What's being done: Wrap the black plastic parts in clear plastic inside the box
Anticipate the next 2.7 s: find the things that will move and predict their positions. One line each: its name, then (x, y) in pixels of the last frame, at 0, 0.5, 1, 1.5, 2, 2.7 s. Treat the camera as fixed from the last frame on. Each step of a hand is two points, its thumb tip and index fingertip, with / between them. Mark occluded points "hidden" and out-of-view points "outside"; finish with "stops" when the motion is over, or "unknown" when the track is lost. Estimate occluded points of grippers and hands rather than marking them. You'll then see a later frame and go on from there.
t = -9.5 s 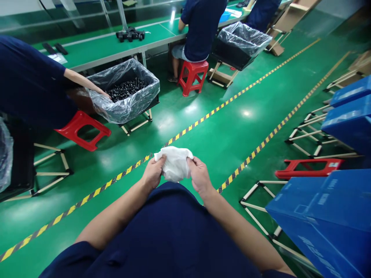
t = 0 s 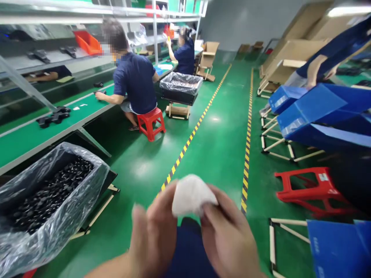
white tissue: (192, 195) (203, 113) (198, 95) (203, 81) (208, 72) (198, 68)
right hand: (204, 207)/(199, 193) (206, 115)/(203, 112) (200, 96)/(196, 96) (203, 82)/(201, 82) (209, 71)/(206, 70) (199, 67)/(197, 68)

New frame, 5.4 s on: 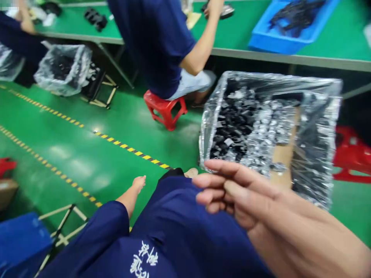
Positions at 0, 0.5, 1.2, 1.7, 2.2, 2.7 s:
left hand: (155, 171)/(152, 174) (132, 231)/(132, 234) (126, 207)/(119, 194) (134, 180)/(143, 169) (121, 166)/(140, 158) (139, 180)/(139, 164)

